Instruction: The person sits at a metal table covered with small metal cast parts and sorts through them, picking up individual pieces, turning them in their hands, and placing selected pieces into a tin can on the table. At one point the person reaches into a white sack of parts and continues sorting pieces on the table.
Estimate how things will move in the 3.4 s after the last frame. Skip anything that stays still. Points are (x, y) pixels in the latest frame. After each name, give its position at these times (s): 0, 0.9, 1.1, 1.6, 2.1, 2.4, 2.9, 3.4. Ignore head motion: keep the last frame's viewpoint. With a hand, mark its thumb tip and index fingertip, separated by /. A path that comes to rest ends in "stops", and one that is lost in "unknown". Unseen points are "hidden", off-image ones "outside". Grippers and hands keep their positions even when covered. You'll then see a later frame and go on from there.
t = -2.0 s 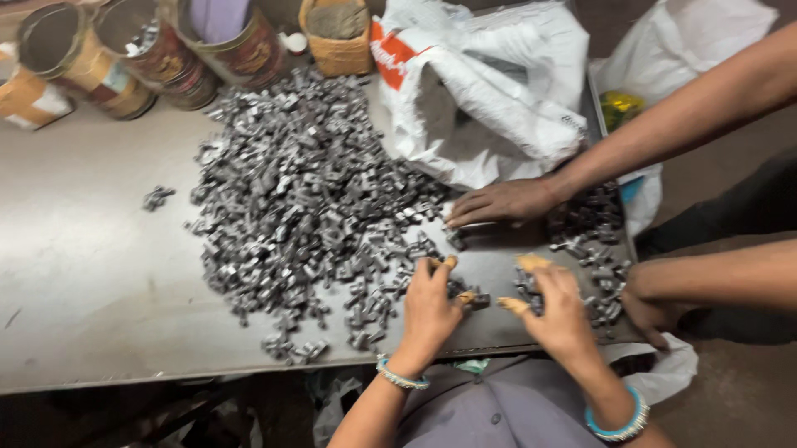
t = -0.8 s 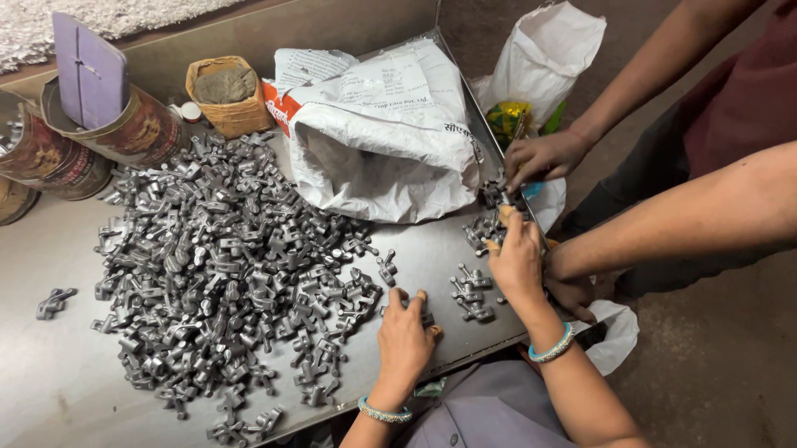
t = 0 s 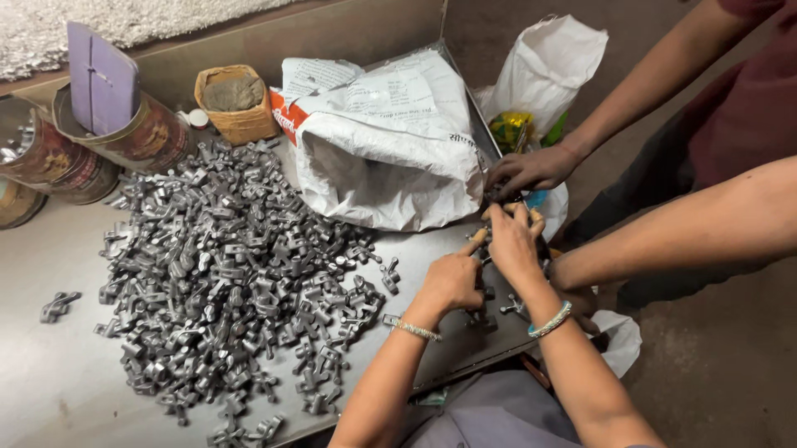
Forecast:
left hand: (471, 297)/(470, 284) (477, 266)/(467, 237) (485, 257)/(471, 230) (483, 236)/(479, 223) (243, 238)/(300, 195) (148, 303)/(186, 246) outside (177, 286)/(253, 240)
right hand: (497, 228)/(486, 207) (475, 337)/(473, 286) (471, 346)/(469, 297) (492, 287)/(478, 263) (467, 286)/(458, 261) (422, 253)/(414, 236) (418, 245)/(408, 233) (427, 298)/(423, 280)

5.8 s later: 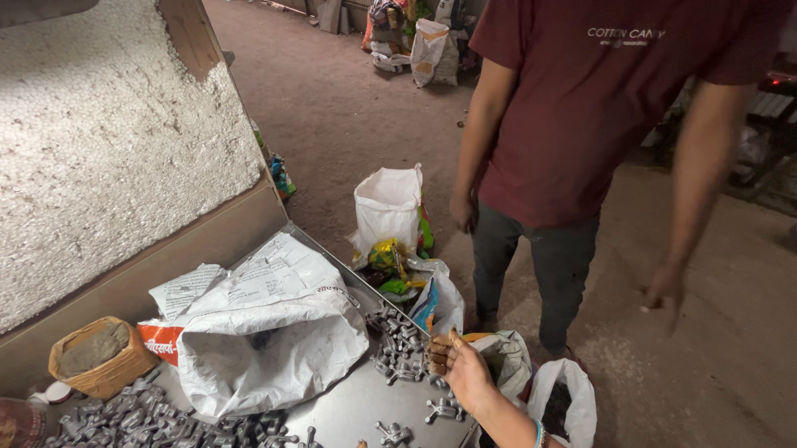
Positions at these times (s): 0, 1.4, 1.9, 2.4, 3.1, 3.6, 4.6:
white woven sack with orange print: (261, 330) (261, 330) (261, 330) (261, 330) (270, 310) (258, 308) (259, 295)
right hand: (452, 324)/(431, 330) (467, 308)/(444, 312) (438, 325)/(420, 336) outside/(351, 433) outside/(338, 416) (307, 306)/(341, 260) (297, 251)/(293, 265)

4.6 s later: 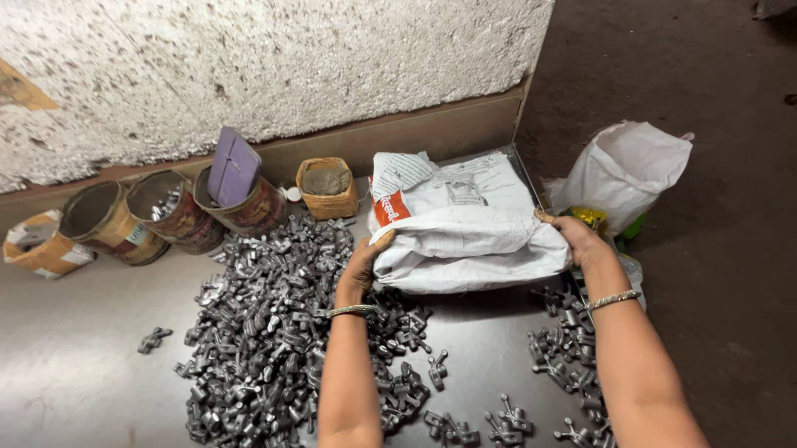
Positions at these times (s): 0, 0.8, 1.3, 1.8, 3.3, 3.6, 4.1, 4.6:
white woven sack with orange print: (463, 227) (455, 216) (458, 226) (456, 268) stops
small metal cast part: hidden hidden hidden (509, 446) (494, 439) hidden hidden hidden
left hand: (399, 224)/(411, 227) (458, 180)/(455, 168) (455, 208)/(470, 163) outside/(452, 418) outside/(464, 418) outside/(441, 424) (421, 423)/(453, 421) (412, 415)/(463, 428)
right hand: (522, 200)/(507, 210) (440, 314)/(447, 252) (464, 316)/(457, 273) outside/(502, 420) (513, 432)/(498, 420) (505, 386)/(501, 346) outside/(485, 412) (496, 422)/(494, 419)

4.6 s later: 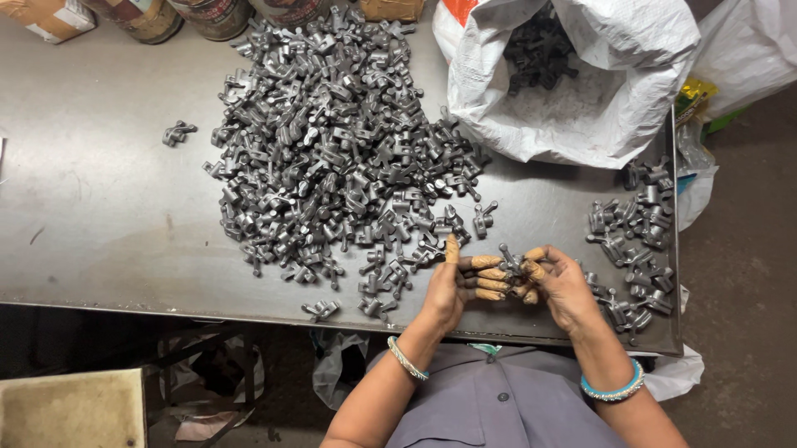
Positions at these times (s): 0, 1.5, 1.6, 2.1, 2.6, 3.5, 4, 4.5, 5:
small metal cast part: hidden hidden hidden (497, 257) (513, 268) (510, 275) hidden hidden hidden
small metal cast part: hidden hidden hidden hidden hidden hidden (500, 263) (522, 257) (511, 273)
left hand: (450, 241)/(496, 263) (487, 274)/(471, 235) (491, 275)/(481, 237) (478, 277)/(466, 243) (500, 285)/(500, 261) (491, 274)/(494, 270) (477, 279)/(473, 247) (505, 271)/(501, 243) (490, 280)/(494, 270)
right hand: (529, 264)/(527, 261) (537, 272)/(530, 260) (528, 269)/(529, 254) (497, 253)/(499, 223) (531, 276)/(530, 258) (526, 278)/(527, 276) (529, 254)/(520, 227) (542, 261)/(534, 249) (521, 268)/(526, 262)

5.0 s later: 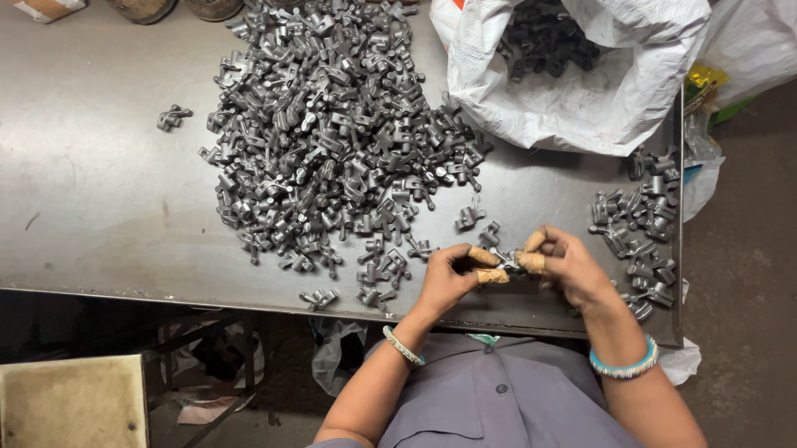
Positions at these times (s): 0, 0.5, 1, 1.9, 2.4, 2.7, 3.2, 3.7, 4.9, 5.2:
small metal cast part: (489, 234) (487, 240) (519, 227) (528, 247) hidden hidden hidden hidden hidden hidden
small metal cast part: hidden hidden hidden (501, 228) (501, 224) (514, 230) (572, 276) hidden hidden hidden
small metal cast part: (420, 249) (420, 249) (420, 249) (420, 249) (420, 249) (420, 249) (420, 249) (524, 258) (583, 264) (583, 264)
small metal cast part: hidden hidden hidden hidden hidden hidden hidden hidden (507, 241) (519, 252)
left hand: (490, 270)/(493, 259) (456, 243)/(452, 218) (470, 240)/(470, 212) (481, 265)/(477, 226) (386, 307)/(355, 245) (397, 297)/(373, 246) (447, 273)/(432, 229) (472, 262)/(453, 224) (460, 271)/(447, 236) (463, 268)/(450, 228)
right hand: (521, 258)/(526, 252) (498, 254)/(482, 225) (512, 240)/(522, 214) (538, 256)/(534, 235) (477, 241)/(511, 210) (517, 238)/(528, 215) (592, 276)/(586, 263) (527, 272)/(536, 250) (500, 258)/(513, 245) (533, 257)/(538, 244)

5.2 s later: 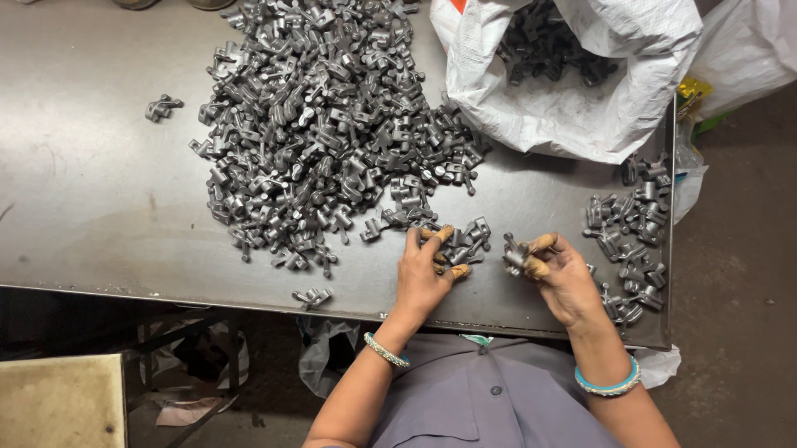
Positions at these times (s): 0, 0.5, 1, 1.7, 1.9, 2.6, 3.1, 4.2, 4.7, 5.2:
small metal cast part: (516, 255) (531, 198) hidden hidden hidden hidden hidden hidden hidden hidden
small metal cast part: hidden hidden (495, 260) (524, 245) hidden hidden hidden hidden hidden hidden
small metal cast part: hidden hidden hidden (486, 245) (487, 247) (505, 258) hidden hidden hidden hidden
small metal cast part: hidden hidden hidden hidden hidden hidden hidden hidden (492, 249) (508, 260)
left hand: (460, 269)/(448, 229) (462, 269)/(448, 233) (452, 272)/(447, 237) (485, 277)/(474, 238) (479, 280)/(462, 232) (480, 268)/(478, 238) (445, 249)/(418, 211) (475, 273)/(484, 258) (455, 258)/(454, 229) (457, 255)/(460, 233)
right hand: (529, 260)/(534, 247) (531, 216)/(536, 190) (504, 268)/(501, 242) (529, 242)/(528, 219) (507, 240)/(500, 203) (529, 262)/(528, 240) (574, 194)/(584, 165) (523, 264)/(516, 252) (506, 228)/(518, 200) (510, 269)/(511, 240)

